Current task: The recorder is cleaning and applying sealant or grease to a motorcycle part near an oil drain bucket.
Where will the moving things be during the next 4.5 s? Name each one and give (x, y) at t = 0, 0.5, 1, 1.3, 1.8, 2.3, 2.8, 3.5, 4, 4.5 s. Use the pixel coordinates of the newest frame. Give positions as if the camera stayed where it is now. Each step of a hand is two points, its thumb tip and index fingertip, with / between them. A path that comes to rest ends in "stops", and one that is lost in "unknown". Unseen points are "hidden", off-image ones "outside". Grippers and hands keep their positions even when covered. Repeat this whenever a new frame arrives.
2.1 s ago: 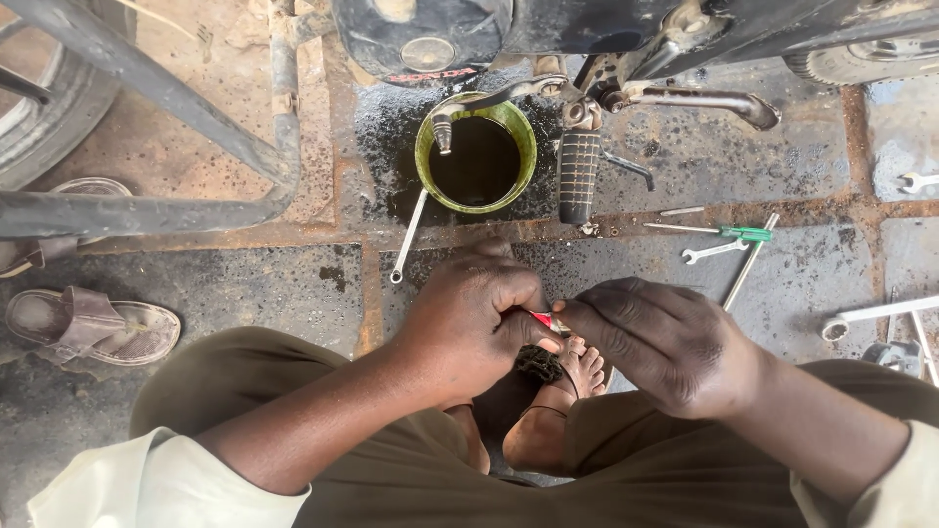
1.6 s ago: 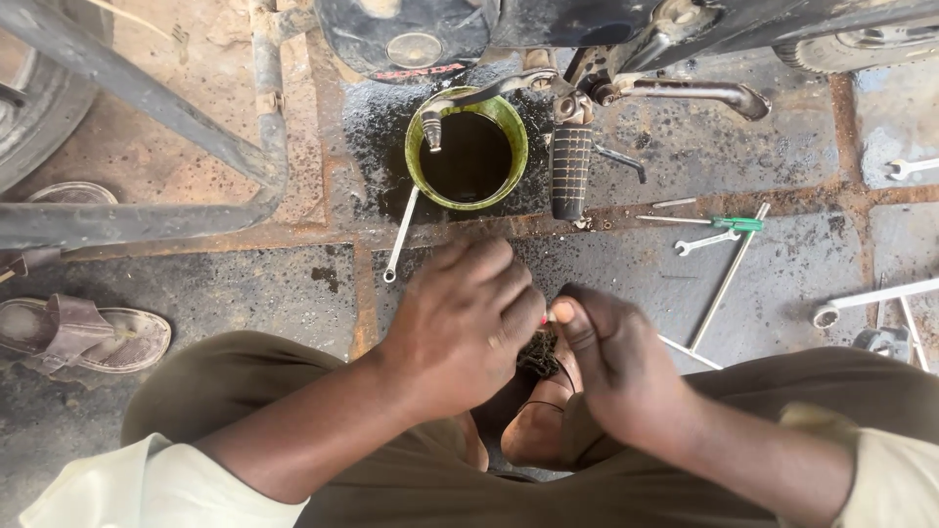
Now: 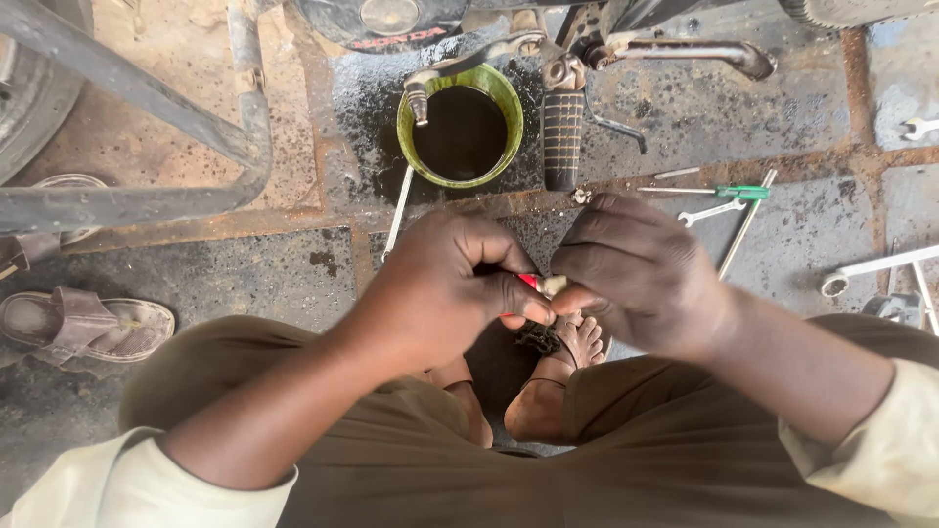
red sealant tube: (527, 285) (542, 272) (535, 274) (557, 266) (550, 306) (558, 338) (560, 356) (553, 336) (539, 220) (555, 223)
small off-white tube cap: (555, 285) (558, 265) (583, 257) hidden hidden hidden hidden hidden hidden hidden
left hand: (543, 306)/(530, 301) (526, 273)/(516, 265) (546, 276)/(544, 263) (577, 298)/(566, 257) (543, 289)/(545, 291) (565, 321)/(554, 323) (574, 347)/(566, 336) (554, 333)/(542, 327) (560, 246)/(577, 227) (580, 233)/(601, 232)
right hand: (545, 309)/(552, 271) (562, 240)/(586, 299) (577, 293)/(559, 258) (528, 304)/(532, 291) (523, 321)/(517, 301) (537, 351)/(515, 321) (534, 361)/(517, 339) (528, 301)/(521, 279) (567, 252)/(564, 235) (683, 210)/(681, 200)

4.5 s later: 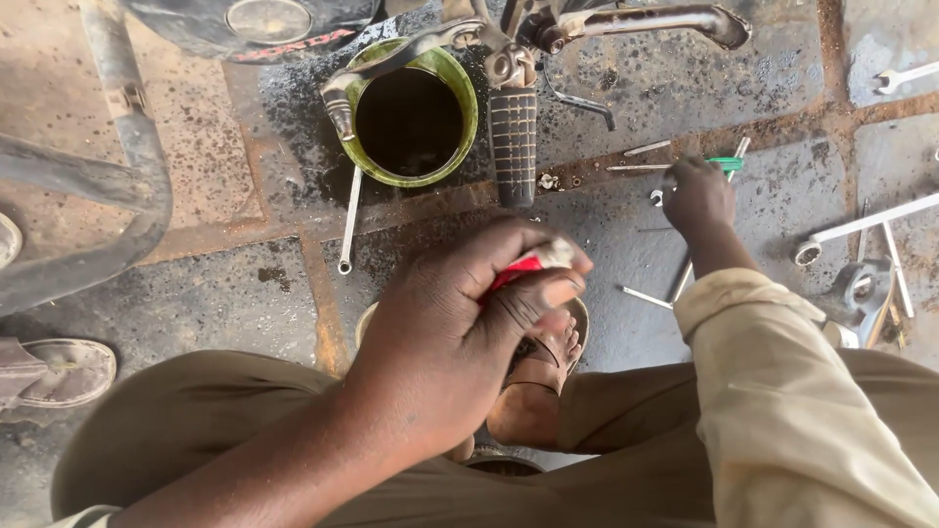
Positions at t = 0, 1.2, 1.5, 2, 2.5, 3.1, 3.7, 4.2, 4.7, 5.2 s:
red sealant tube: (528, 264) (506, 342) (512, 337) (513, 337) (493, 341) (479, 285) (535, 318) (535, 358) (520, 320) (650, 444)
green screwdriver handle: (723, 164) outside outside (916, 367) outside (745, 457) hidden hidden (672, 387) (721, 387)
thin metal screwdriver shaft: (640, 167) (641, 329) (610, 323) (560, 322) (547, 327) (595, 248) (631, 325) (608, 365) (735, 186) (749, 227)
left hand: (557, 278)/(579, 268) (512, 343)/(528, 327) (517, 341)/(520, 317) (478, 331)/(504, 313) (472, 359)/(495, 336) (502, 298)/(530, 261) (514, 316)/(519, 302) (510, 328)/(490, 350) (548, 321)/(526, 315) (680, 488)/(669, 464)
right hand: (664, 191)/(660, 180) (717, 359)/(700, 334) (688, 357)/(675, 341) (622, 339)/(608, 340) (636, 376)/(614, 335) (615, 302)/(572, 313) (549, 333)/(553, 315) (543, 365)/(546, 346) (642, 241)/(606, 277) outside/(846, 288)

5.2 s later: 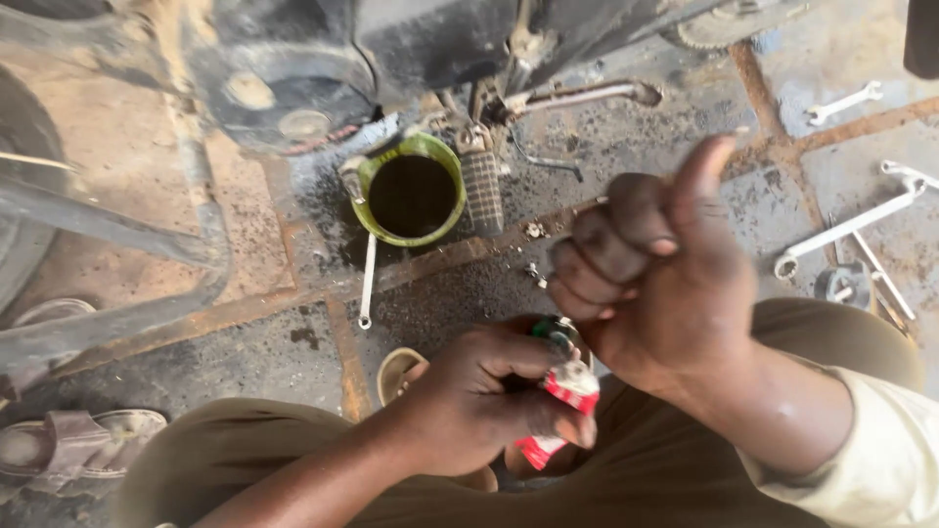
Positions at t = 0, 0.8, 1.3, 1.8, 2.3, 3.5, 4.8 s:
red sealant tube: (560, 408) (505, 450) (462, 363) (417, 336) (445, 347) (451, 367) (449, 359)
green screwdriver handle: (555, 331) (473, 319) (430, 313) (391, 284) (402, 312) (409, 319) (386, 328)
thin metal screwdriver shaft: (627, 236) (661, 282) (611, 191) (486, 300) (484, 342) (512, 277) hidden
left hand: (582, 436)/(581, 424) (513, 492)/(516, 479) (475, 376)/(480, 367) (445, 333)/(457, 323) (459, 344)/(470, 309) (477, 367)/(480, 338) (456, 353)/(466, 328)
right hand: (719, 151)/(659, 258) (548, 388)/(531, 362) (662, 206)/(649, 199) (519, 315)/(495, 291) (542, 364)/(501, 323) (537, 305)/(512, 320) unknown

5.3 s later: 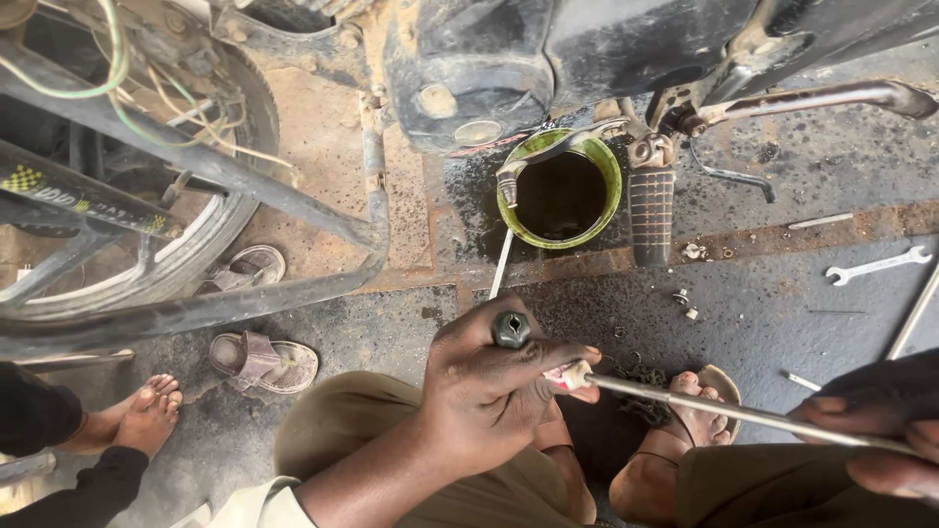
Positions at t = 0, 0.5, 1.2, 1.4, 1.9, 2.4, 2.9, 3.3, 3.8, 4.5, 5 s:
red sealant tube: (568, 375) (616, 406) (630, 381) (630, 385) (627, 377) (625, 339) (649, 342) (639, 330) (671, 296) (669, 344) (644, 386)
small off-white tube cap: (691, 314) (691, 314) (691, 314) (691, 314) (691, 314) hidden hidden hidden hidden hidden (669, 387)
green screwdriver handle: (511, 329) (573, 348) (577, 326) (594, 326) (601, 315) (578, 288) (584, 284) (576, 287) (590, 261) (613, 296) (618, 331)
thin metal screwdriver shaft: hidden (791, 393) (664, 411) (660, 393) (634, 398) (640, 361) (661, 348) (722, 300) (695, 319) (662, 342) (662, 342)
left hand: (581, 382)/(594, 349) (604, 390)/(626, 375) (625, 391)/(626, 391) (615, 392)/(609, 386) (600, 386)/(605, 381) (626, 359)/(609, 352) (622, 369)/(599, 345) (641, 391)/(602, 350) (658, 353)/(632, 334) (677, 377)/(685, 361) (639, 408)/(648, 380)

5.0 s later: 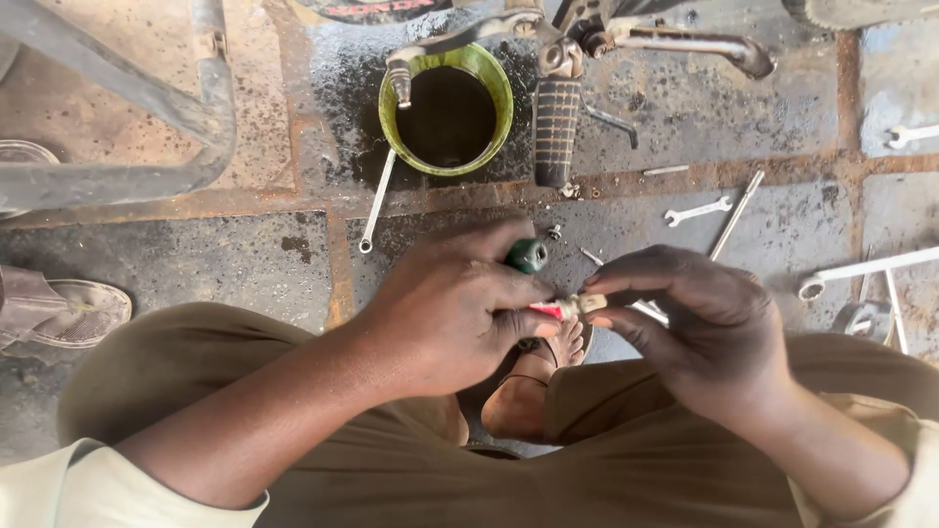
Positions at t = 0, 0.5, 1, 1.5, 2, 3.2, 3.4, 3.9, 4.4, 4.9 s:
red sealant tube: (550, 309) (550, 317) (553, 296) (562, 318) hidden (554, 319) (557, 357) (528, 292) (530, 334) (557, 357)
small off-white tube cap: (591, 302) (579, 319) (582, 320) (586, 322) hidden hidden hidden hidden (616, 207) hidden
green screwdriver handle: (527, 255) (535, 257) (538, 256) (532, 251) (537, 291) (531, 245) (543, 276) (498, 224) (522, 271) (559, 275)
left hand: (546, 331)/(552, 304) (544, 332)/(547, 311) (534, 312)/(523, 300) (564, 335)/(568, 321) (526, 306)/(512, 300) (574, 323)/(553, 324) (568, 337)/(565, 350) (536, 303)/(525, 293) (541, 359)/(525, 327) (576, 392)/(555, 355)
right hand: (605, 319)/(601, 292) (594, 323)/(591, 306) (574, 301)/(567, 286) (584, 312)/(578, 303) (556, 279)/(552, 295) (529, 340)/(528, 328) (527, 360)/(526, 340) (538, 331)/(523, 291) (632, 248)/(640, 192) (576, 293)/(559, 256)

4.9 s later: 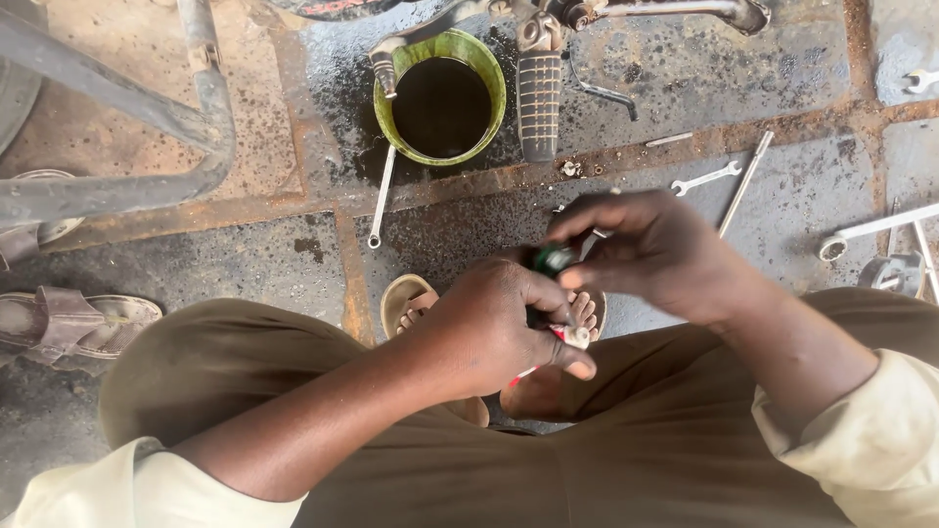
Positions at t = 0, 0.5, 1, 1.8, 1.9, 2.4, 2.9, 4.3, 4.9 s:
red sealant tube: (560, 340) (540, 276) (553, 280) (557, 318) (557, 318) (578, 329) (556, 290) hidden (602, 297)
green screwdriver handle: (553, 260) (650, 172) (688, 149) stops
left hand: (581, 373)/(558, 339) (523, 288)/(531, 262) (552, 293)/(544, 281) (568, 332)/(551, 323) (571, 334)/(556, 327) (571, 324)/(568, 334) (563, 310)/(557, 292) (573, 332)/(568, 316) (573, 324)/(566, 312)
right hand: (574, 276)/(556, 241) (569, 300)/(564, 242) (588, 301)/(580, 277) (601, 337)/(597, 317) (602, 340)/(597, 319) (599, 340)/(603, 320) (590, 303)/(583, 277) (586, 292)/(612, 289) (596, 271)/(603, 279)

